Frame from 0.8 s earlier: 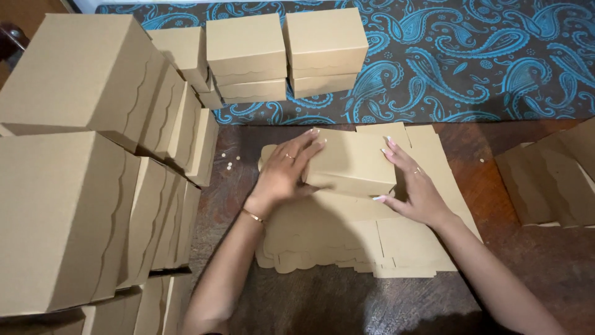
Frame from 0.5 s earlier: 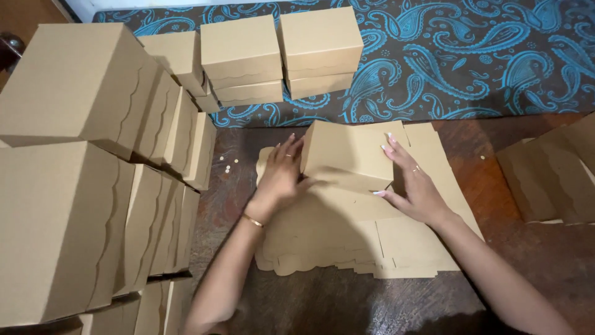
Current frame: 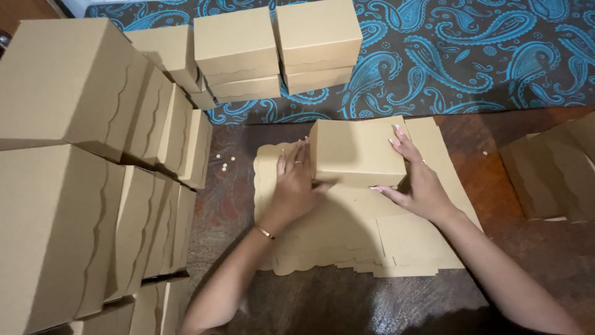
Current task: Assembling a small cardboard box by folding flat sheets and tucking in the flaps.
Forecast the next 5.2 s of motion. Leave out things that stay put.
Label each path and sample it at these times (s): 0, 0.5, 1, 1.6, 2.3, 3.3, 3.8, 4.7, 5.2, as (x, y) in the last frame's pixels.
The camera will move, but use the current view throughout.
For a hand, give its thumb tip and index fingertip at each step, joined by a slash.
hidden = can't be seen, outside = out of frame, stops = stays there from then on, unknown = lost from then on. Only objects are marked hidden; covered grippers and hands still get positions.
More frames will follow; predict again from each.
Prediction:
small folded cardboard box: (359, 152) (360, 153) (358, 154) (359, 150) (358, 153) (356, 152) (356, 152) (367, 156) (373, 156)
left hand: (333, 186)/(306, 142) (336, 197)/(321, 135) (336, 194)/(322, 134) (336, 193)/(321, 133) (335, 193)/(321, 133) (335, 194)/(323, 137) (328, 161)/(312, 126) (345, 169)/(318, 131) (351, 184)/(317, 134)
right hand: (374, 188)/(391, 144) (375, 188)/(392, 145) (376, 190)/(392, 146) (376, 189)/(390, 143) (376, 190)/(389, 144) (387, 179)/(389, 148) (393, 171)/(389, 149) (403, 170)/(395, 148) (410, 162)/(413, 128)

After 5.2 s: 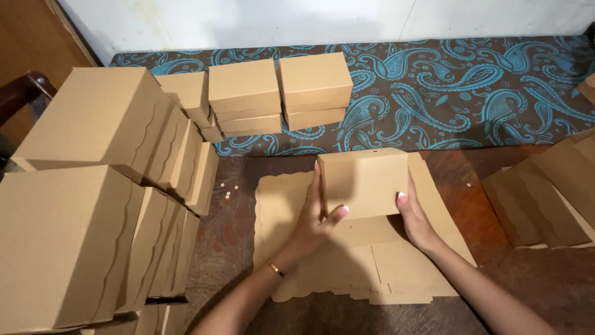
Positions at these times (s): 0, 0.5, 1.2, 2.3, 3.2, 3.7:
small folded cardboard box: (364, 185) (308, 119) (241, 66) stops
flat die-cut cardboard sheet: (360, 228) (360, 228) (360, 228) (360, 228) (373, 229) (376, 228)
left hand: (344, 209)/(314, 164) (269, 129)/(256, 108) (259, 80)/(238, 53) (333, 208)/(331, 171) (349, 206)/(352, 176) (366, 254)/(369, 214)
right hand: (397, 190)/(399, 160) (399, 201)/(391, 164) (380, 202)/(376, 176) (409, 177)/(430, 152) (449, 161)/(457, 165) (467, 158)/(465, 157)

